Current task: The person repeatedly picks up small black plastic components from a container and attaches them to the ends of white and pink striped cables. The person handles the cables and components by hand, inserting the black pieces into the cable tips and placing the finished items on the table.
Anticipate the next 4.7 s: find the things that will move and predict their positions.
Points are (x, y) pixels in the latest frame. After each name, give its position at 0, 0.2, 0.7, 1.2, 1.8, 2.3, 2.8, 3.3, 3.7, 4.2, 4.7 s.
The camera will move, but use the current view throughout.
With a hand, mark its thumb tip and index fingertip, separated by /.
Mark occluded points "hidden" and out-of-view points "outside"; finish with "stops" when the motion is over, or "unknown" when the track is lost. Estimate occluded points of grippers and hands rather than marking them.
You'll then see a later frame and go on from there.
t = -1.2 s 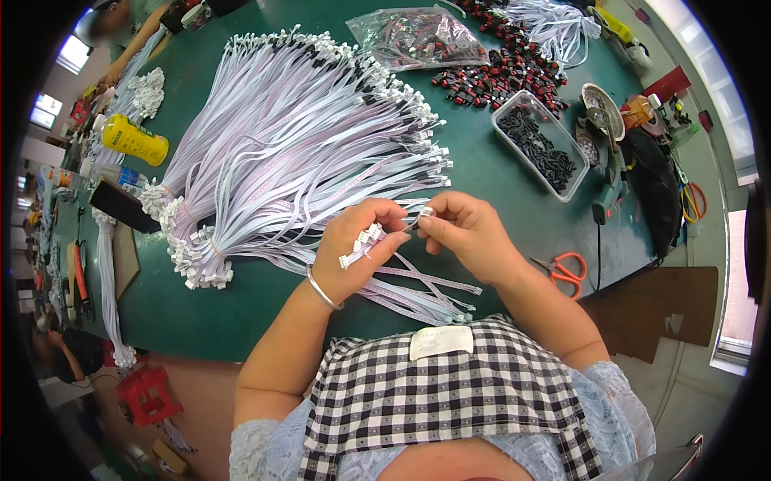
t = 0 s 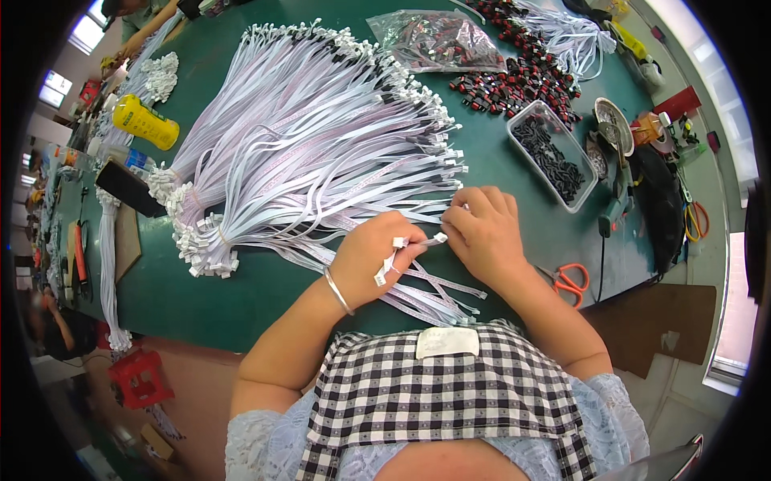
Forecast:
bunch of white and pink cables: (389, 262) (379, 249) (376, 233) (374, 236) (365, 225) (356, 220) (358, 219) (357, 219) (359, 221) (367, 226) (372, 227)
small black plastic sleeve: hidden hidden hidden hidden (448, 215) (431, 210) (428, 211) (426, 213) (425, 217) (413, 225) hidden
left hand: (419, 249)/(420, 242) (415, 246)/(413, 239) (415, 243)/(408, 233) (412, 240)/(407, 231) (409, 239)/(401, 225) (400, 230)/(400, 213) (402, 231)/(402, 214) (404, 232)/(403, 216) (404, 233)/(405, 215) (410, 238)/(405, 215) (414, 241)/(409, 220)
right hand: (449, 230)/(452, 221) (471, 225)/(475, 204) (546, 159)/(546, 150) (556, 157)/(563, 152) (453, 215)/(449, 208) (439, 210)/(433, 201) (435, 209)/(430, 202) (435, 213)/(430, 206) (434, 215)/(429, 208) (416, 227)/(418, 208) (424, 216)/(421, 204)

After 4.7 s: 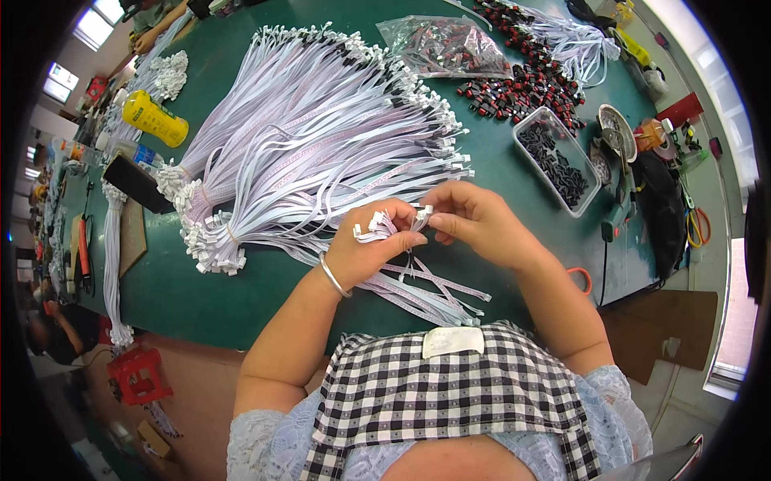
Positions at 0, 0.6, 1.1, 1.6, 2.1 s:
striped cable with white connector: (420, 219) (438, 216) (452, 219) stops
right hand: (430, 218)/(428, 207) (470, 218)/(464, 207) (561, 176)/(561, 163) (564, 164)/(567, 164) (480, 225)/(475, 217)

